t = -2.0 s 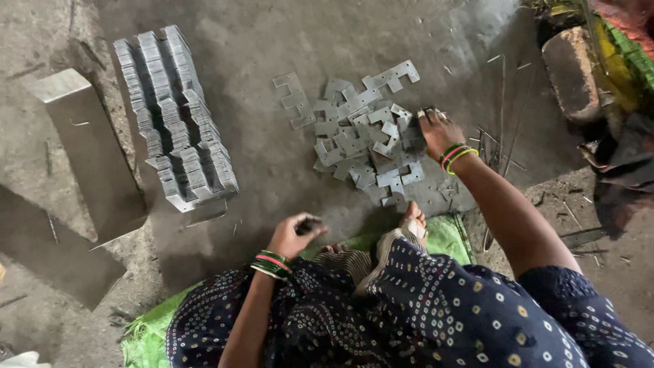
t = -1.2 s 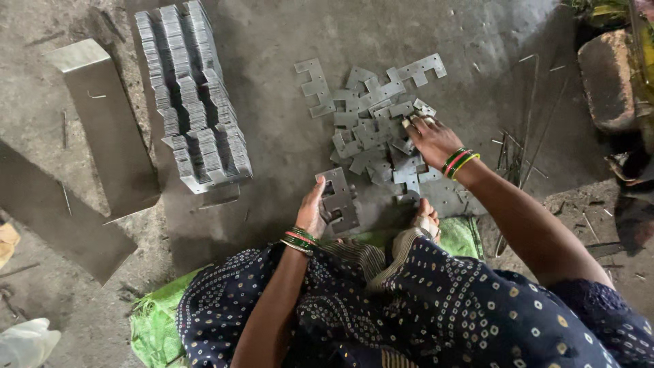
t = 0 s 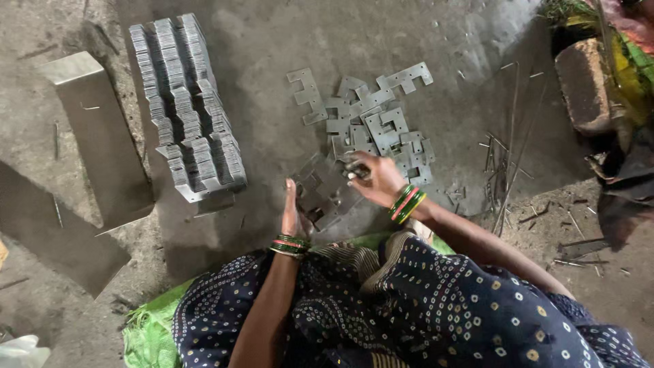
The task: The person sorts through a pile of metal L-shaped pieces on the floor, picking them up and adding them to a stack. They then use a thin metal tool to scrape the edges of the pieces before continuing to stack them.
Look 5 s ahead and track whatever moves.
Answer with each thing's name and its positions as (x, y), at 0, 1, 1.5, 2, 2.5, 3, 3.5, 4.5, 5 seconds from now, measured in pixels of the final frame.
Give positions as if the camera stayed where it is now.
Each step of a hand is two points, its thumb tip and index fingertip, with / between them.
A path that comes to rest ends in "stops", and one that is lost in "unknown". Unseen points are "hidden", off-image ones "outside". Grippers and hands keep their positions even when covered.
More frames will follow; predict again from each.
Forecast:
small stack of E-shaped metal plates: (321, 196) (325, 209) (330, 211) (325, 204) (329, 199) (333, 197) (325, 199) (325, 198) (331, 199)
left hand: (289, 191)/(305, 187) (301, 185)/(330, 186) (304, 186)/(315, 174) (316, 182)/(333, 185) (326, 188)/(330, 185) (321, 183)/(339, 186) (305, 181)/(333, 185) (303, 180)/(334, 184) (310, 178)/(334, 179)
right hand: (356, 179)/(347, 156) (382, 163)/(393, 139) (390, 183)/(373, 166) (431, 167)/(418, 151) (425, 157)/(441, 147) (425, 168)/(450, 146) (440, 159)/(458, 129) (443, 158)/(449, 153) (385, 182)/(386, 170)

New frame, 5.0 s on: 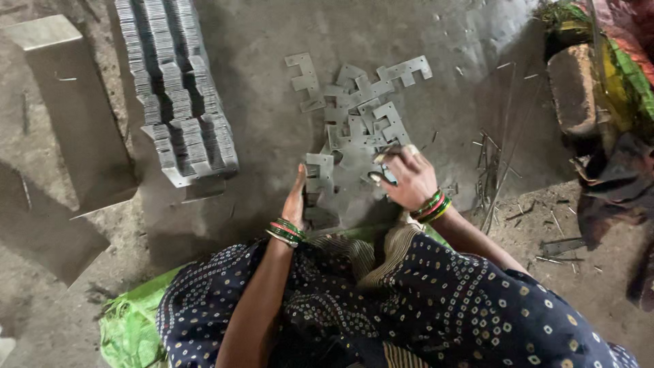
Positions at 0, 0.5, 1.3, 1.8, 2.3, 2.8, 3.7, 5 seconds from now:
left hand: (300, 167)/(325, 169) (297, 167)/(324, 170) (289, 172)/(321, 176) (289, 170)/(321, 172) (282, 166)/(314, 167) (298, 176)/(314, 173) (294, 172)/(321, 176) (300, 174)/(318, 174)
right hand: (378, 174)/(381, 162) (398, 171)/(402, 158) (394, 135)/(402, 121) (370, 153)/(348, 127) (362, 164)/(347, 155) (360, 159)/(361, 144) (380, 148)/(386, 132) (379, 148)/(373, 136)

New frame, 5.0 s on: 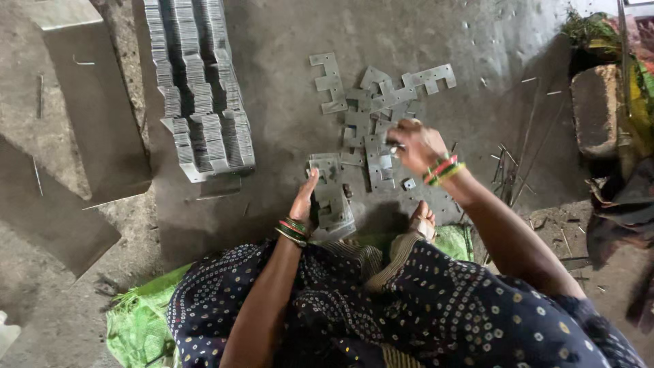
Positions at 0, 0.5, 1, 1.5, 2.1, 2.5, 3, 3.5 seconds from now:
small stack of E-shaped metal plates: (331, 194) (329, 190) (324, 191) (317, 190) (325, 195) (329, 191) (325, 187) (328, 192)
left hand: (314, 170)/(331, 171) (308, 170)/(323, 166) (293, 172)/(316, 169) (288, 174)/(313, 170) (307, 182)/(323, 182) (306, 174)/(323, 175) (315, 174)/(328, 174) (311, 177)/(320, 172)
right hand: (395, 150)/(389, 138) (388, 164)/(403, 141) (357, 141)/(376, 122) (356, 120)/(368, 100) (405, 112)/(389, 89) (380, 153)/(367, 141) (411, 130)/(400, 116) (390, 158)/(403, 133)

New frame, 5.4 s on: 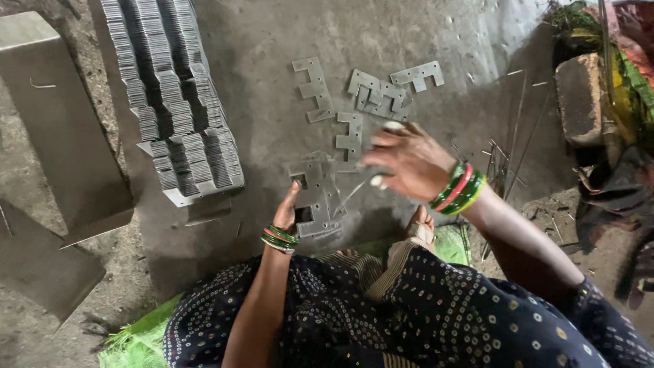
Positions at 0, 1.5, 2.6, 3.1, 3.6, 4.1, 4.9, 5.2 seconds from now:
small stack of E-shaped metal plates: (315, 197) (312, 193) (314, 191) (313, 197) (309, 189) (349, 195) (327, 184) (329, 190)
E-shaped metal plate: (417, 76) (417, 76) (310, 179) hidden hidden hidden hidden hidden
E-shaped metal plate: (350, 137) (350, 137) (350, 137) (370, 147) (315, 170) hidden hidden hidden
left hand: (296, 182)/(313, 184) (305, 184)/(306, 179) (297, 187)/(305, 182) (300, 187)/(308, 182) (302, 190)/(303, 176) (333, 218)/(330, 198) (284, 174)/(292, 151) (316, 198)/(302, 161)
right hand: (388, 169)/(375, 150) (383, 123)/(385, 111) (370, 154)/(375, 137) (371, 141)/(386, 118) (333, 193)/(331, 158) (341, 214)/(350, 180) (347, 198)/(358, 159) (347, 206)/(358, 163)

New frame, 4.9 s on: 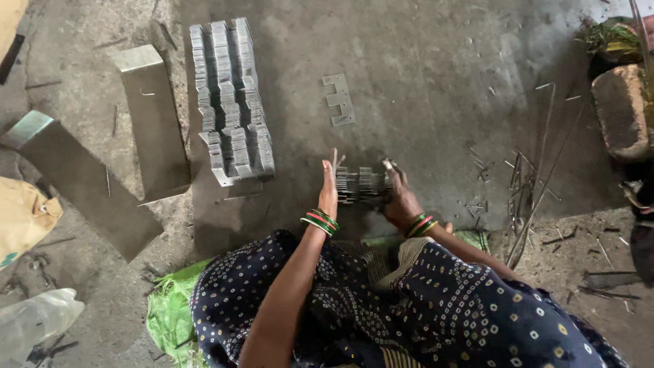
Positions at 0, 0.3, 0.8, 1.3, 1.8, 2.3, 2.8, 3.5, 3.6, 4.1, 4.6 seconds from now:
small stack of E-shaped metal plates: (361, 185) (361, 189) (364, 190) (292, 184) (229, 170) (230, 170) (228, 167) (236, 162) stops
thin hooked metal wire tool: (542, 176) (542, 176) (542, 176) (542, 176) (542, 176) (542, 176) (542, 176) (542, 176) (542, 176) (542, 176) (527, 165)
left hand: (325, 175)/(333, 155) (350, 197)/(338, 163) (341, 214)/(338, 167) (274, 207)/(269, 161) (206, 193)/(195, 170) (208, 187)/(206, 171) (202, 183)/(191, 168) (232, 176)/(211, 151) (232, 175)/(211, 150) (235, 170)/(209, 146) (289, 161)/(268, 141)
right hand: (378, 198)/(388, 162) (377, 206)/(387, 165) (379, 201)/(386, 163) (312, 203)/(317, 159) (260, 189)/(250, 142) (273, 183)/(249, 168) (263, 182)/(249, 147) (249, 204)/(242, 154) (256, 201)/(242, 153) (277, 191)/(267, 152) (515, 204)/(539, 205)

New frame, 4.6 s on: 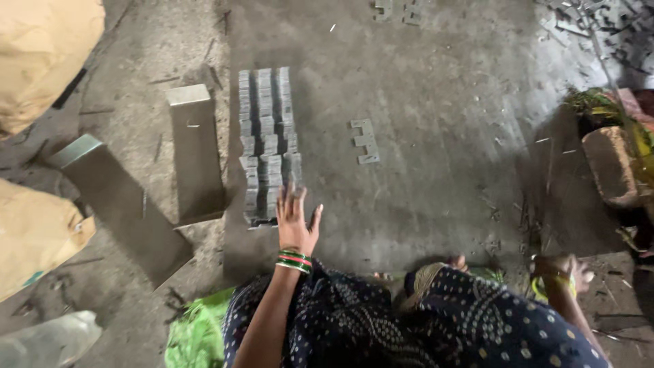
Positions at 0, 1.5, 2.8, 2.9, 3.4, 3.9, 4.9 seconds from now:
thin hooked metal wire tool: (542, 215) (444, 14) (448, 100) (454, 107) (509, 137) (498, 161) (488, 155)
E-shaped metal plate: (382, 10) (382, 10) (376, 65) (368, 76) (384, 122) stops
E-shaped metal plate: (413, 11) (413, 11) (413, 11) (413, 11) (413, 11) (413, 11) (381, 188)
left hand: (320, 206)/(303, 187) (350, 213)/(342, 196) (360, 220)/(353, 205) (361, 220)/(354, 204) (362, 222)/(355, 205) (359, 221)/(355, 208) (351, 189)/(355, 190)
right hand: (534, 256)/(557, 257) (429, 41)/(444, 40) (481, 148)/(489, 131) (494, 166)/(501, 150) (535, 191)/(544, 168) (484, 205)/(487, 186) (412, 182)/(406, 173)

